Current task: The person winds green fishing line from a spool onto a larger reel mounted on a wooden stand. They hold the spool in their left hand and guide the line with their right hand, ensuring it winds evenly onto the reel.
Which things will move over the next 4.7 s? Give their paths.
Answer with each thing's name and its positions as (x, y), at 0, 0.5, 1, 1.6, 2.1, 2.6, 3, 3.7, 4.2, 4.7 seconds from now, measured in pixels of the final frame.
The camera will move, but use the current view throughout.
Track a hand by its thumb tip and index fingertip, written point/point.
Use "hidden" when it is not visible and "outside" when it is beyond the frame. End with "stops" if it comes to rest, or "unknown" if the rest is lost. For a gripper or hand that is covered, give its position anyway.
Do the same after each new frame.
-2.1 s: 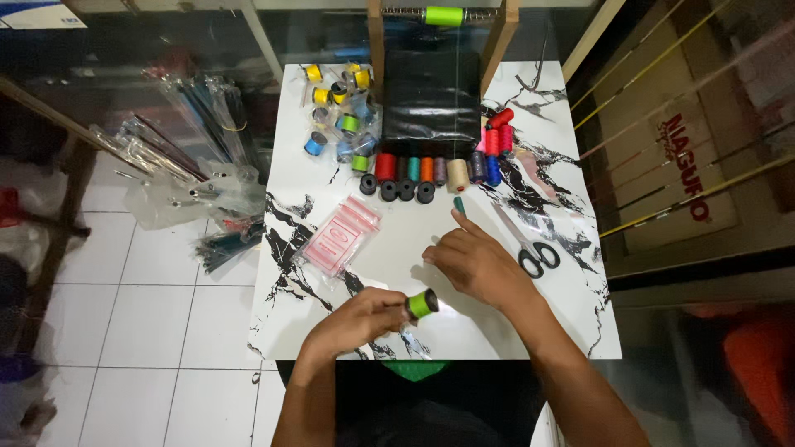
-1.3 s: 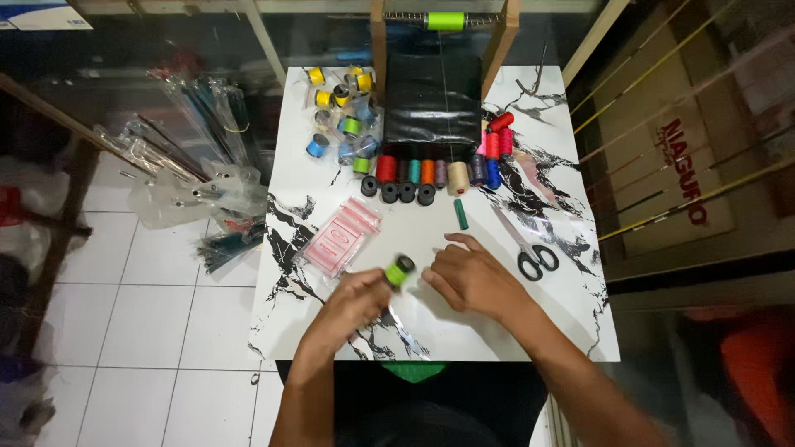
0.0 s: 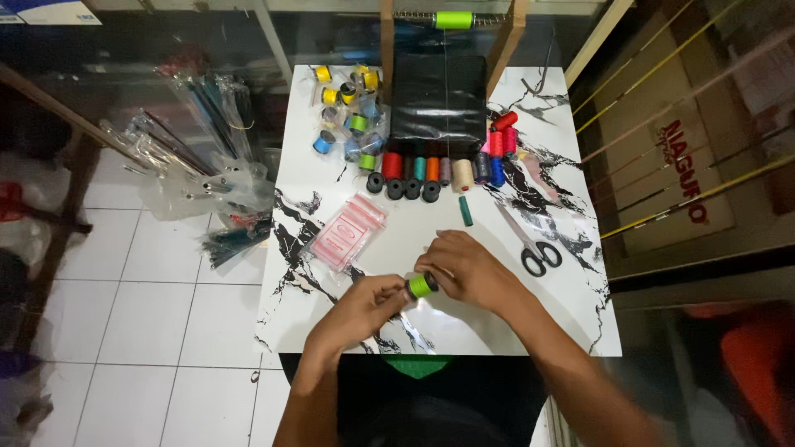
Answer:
small black spool of green line: (422, 286) (424, 283) (416, 265) (444, 324) (409, 251) (398, 245) (445, 305) (441, 290) (431, 268) (444, 288)
left hand: (406, 297)/(414, 304) (408, 292)/(414, 293) (405, 279)/(413, 275) (427, 328)/(435, 329) (400, 265)/(408, 262) (393, 263)/(399, 264) (436, 311)/(440, 321) (431, 299)/(439, 291) (426, 277)/(428, 269) (432, 298)/(443, 284)
right hand: (421, 271)/(421, 270) (424, 273)/(431, 278) (426, 292)/(429, 292) (431, 276)/(449, 293) (422, 287)/(426, 287) (425, 283)/(427, 286) (437, 259)/(436, 260) (432, 251)/(441, 258) (436, 289)/(442, 293) (451, 257)/(459, 284)

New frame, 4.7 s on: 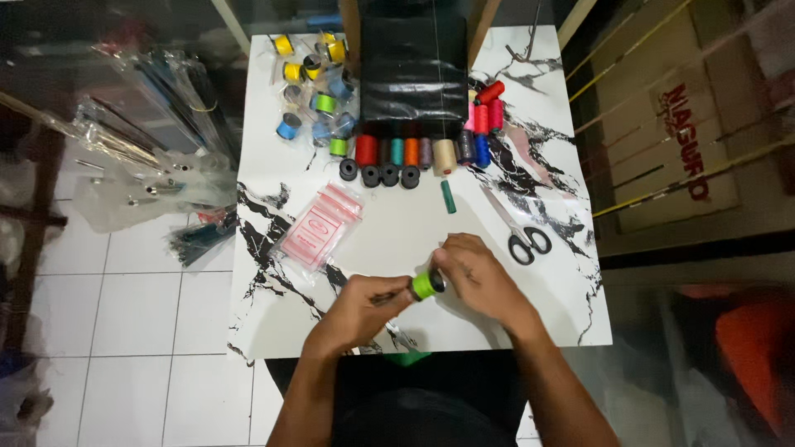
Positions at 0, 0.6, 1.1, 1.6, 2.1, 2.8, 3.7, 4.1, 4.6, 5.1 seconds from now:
small black spool of green line: (426, 284) (399, 260) (434, 290) (405, 256) (420, 280) (418, 277) (388, 249) (409, 270) (406, 276) (378, 245)
left hand: (414, 297)/(425, 281) (387, 275)/(398, 262) (415, 297)/(428, 284) (393, 271)/(397, 264) (399, 290)/(412, 285) (398, 288)/(412, 280) (375, 266)/(381, 255) (388, 286)/(402, 276) (387, 288)/(398, 282) (369, 261)/(373, 250)
right hand: (431, 253)/(442, 280) (428, 296)/(433, 307) (438, 264)/(438, 275) (422, 287)/(428, 291) (420, 255)/(425, 255) (414, 250)/(410, 248) (419, 282)/(413, 280) (411, 244)/(405, 246) (409, 266)/(409, 271) (410, 279)/(417, 286)

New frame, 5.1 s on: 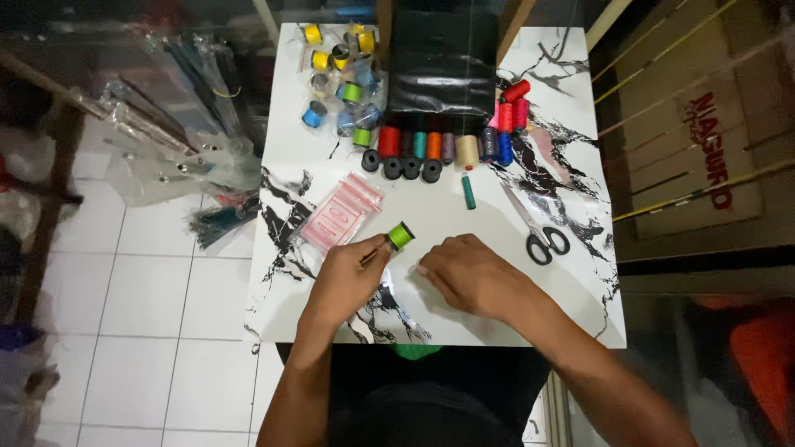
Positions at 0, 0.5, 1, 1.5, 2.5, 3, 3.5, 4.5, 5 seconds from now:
small black spool of green line: (399, 236) (408, 252) (432, 290) (413, 289) (390, 250) (402, 258) (428, 255) (430, 241) (425, 239)
left hand: (389, 251)/(393, 241) (392, 264)/(406, 257) (410, 296)/(426, 285) (400, 296)/(403, 312) (385, 265)/(380, 288) (389, 274)/(403, 284) (407, 267)/(422, 273) (407, 249)/(420, 238) (402, 246)/(413, 237)
right hand: (429, 272)/(435, 279) (429, 262)/(434, 264) (422, 250)/(423, 261) (417, 286)/(415, 293) (400, 293)/(406, 301) (418, 262)/(423, 266) (429, 225)/(421, 225) (441, 220)/(425, 221) (428, 230)/(432, 242)

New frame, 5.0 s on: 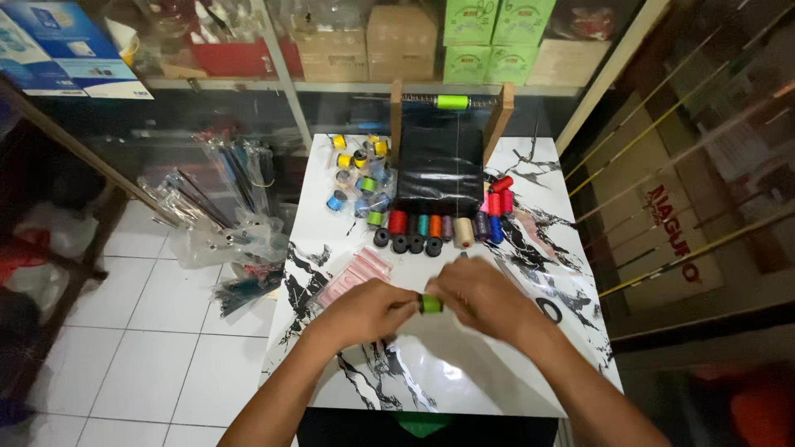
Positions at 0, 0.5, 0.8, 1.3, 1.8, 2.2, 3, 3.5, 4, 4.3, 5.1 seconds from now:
small black spool of green line: (430, 303) (425, 305) (424, 281) (429, 298) (438, 326) (433, 324) (422, 301) (441, 320) (439, 338) (413, 290) (438, 338)
left hand: (410, 309)/(419, 303) (405, 309)/(416, 306) (403, 289)/(417, 283) (410, 305)/(425, 297) (417, 330)/(434, 327) (411, 328)/(424, 319) (402, 307)/(413, 298) (421, 326)/(431, 323) (415, 342)/(430, 336) (396, 307)/(404, 298) (417, 342)/(428, 341)
right hand: (432, 294)/(436, 305) (429, 305)/(430, 310) (429, 312)/(418, 318) (440, 296)/(432, 296) (436, 299)/(425, 297) (433, 298)/(425, 300) (433, 315)/(435, 317) (444, 311)/(434, 307) (439, 302)/(434, 306) (425, 327)/(424, 332) (436, 300)/(430, 307)

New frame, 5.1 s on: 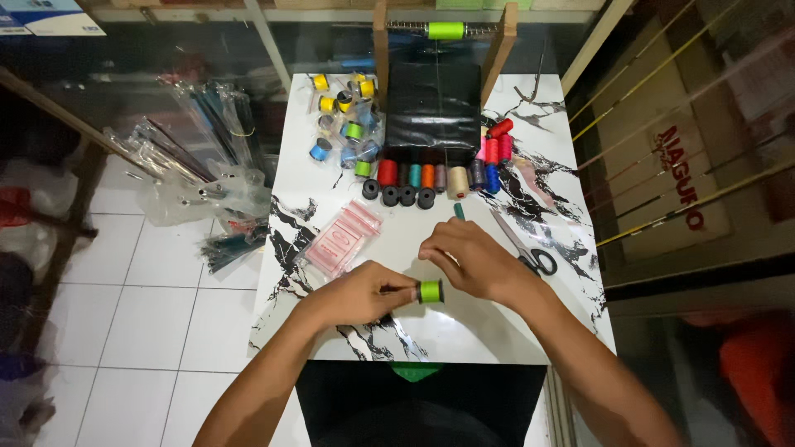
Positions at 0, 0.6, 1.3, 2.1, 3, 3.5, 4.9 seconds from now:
small black spool of green line: (430, 292) (423, 268) (406, 249) (415, 287) (398, 275) (407, 279) (389, 235)
left hand: (408, 296)/(420, 294) (401, 277)/(416, 267) (386, 258)/(395, 248) (395, 289)/(408, 286) (377, 284)/(390, 275) (385, 285)/(396, 279) (370, 249)/(381, 239)
right hand: (428, 254)/(422, 261) (425, 253)/(412, 251) (415, 288)/(413, 285) (425, 258)/(414, 256) (420, 279)/(410, 286) (417, 271)/(418, 277) (407, 286)/(407, 292)

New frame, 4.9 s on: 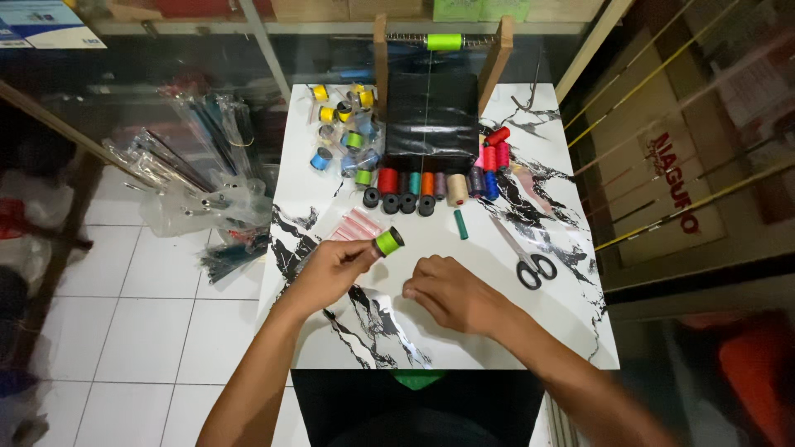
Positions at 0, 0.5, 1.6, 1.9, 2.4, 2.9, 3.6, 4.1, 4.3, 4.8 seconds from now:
small black spool of green line: (389, 242) (390, 257) (398, 269) (410, 285) (414, 288) (410, 279) (400, 271) (395, 291) (409, 301) (406, 277)
left hand: (371, 256)/(381, 247) (372, 268)/(381, 257) (379, 285)/(390, 276) (391, 297)/(409, 291) (394, 296)/(410, 290) (389, 290)/(405, 283) (382, 284)/(396, 279) (379, 304)/(392, 303) (394, 313)/(407, 319) (395, 290)/(406, 290)
right hand: (408, 292)/(408, 298) (415, 294)/(411, 295) (414, 292)/(412, 300) (435, 284)/(431, 284) (422, 283)/(422, 285) (422, 272)/(425, 283) (418, 307)/(419, 311) (408, 315)/(406, 313) (413, 318)/(415, 321) (414, 311)/(411, 312)

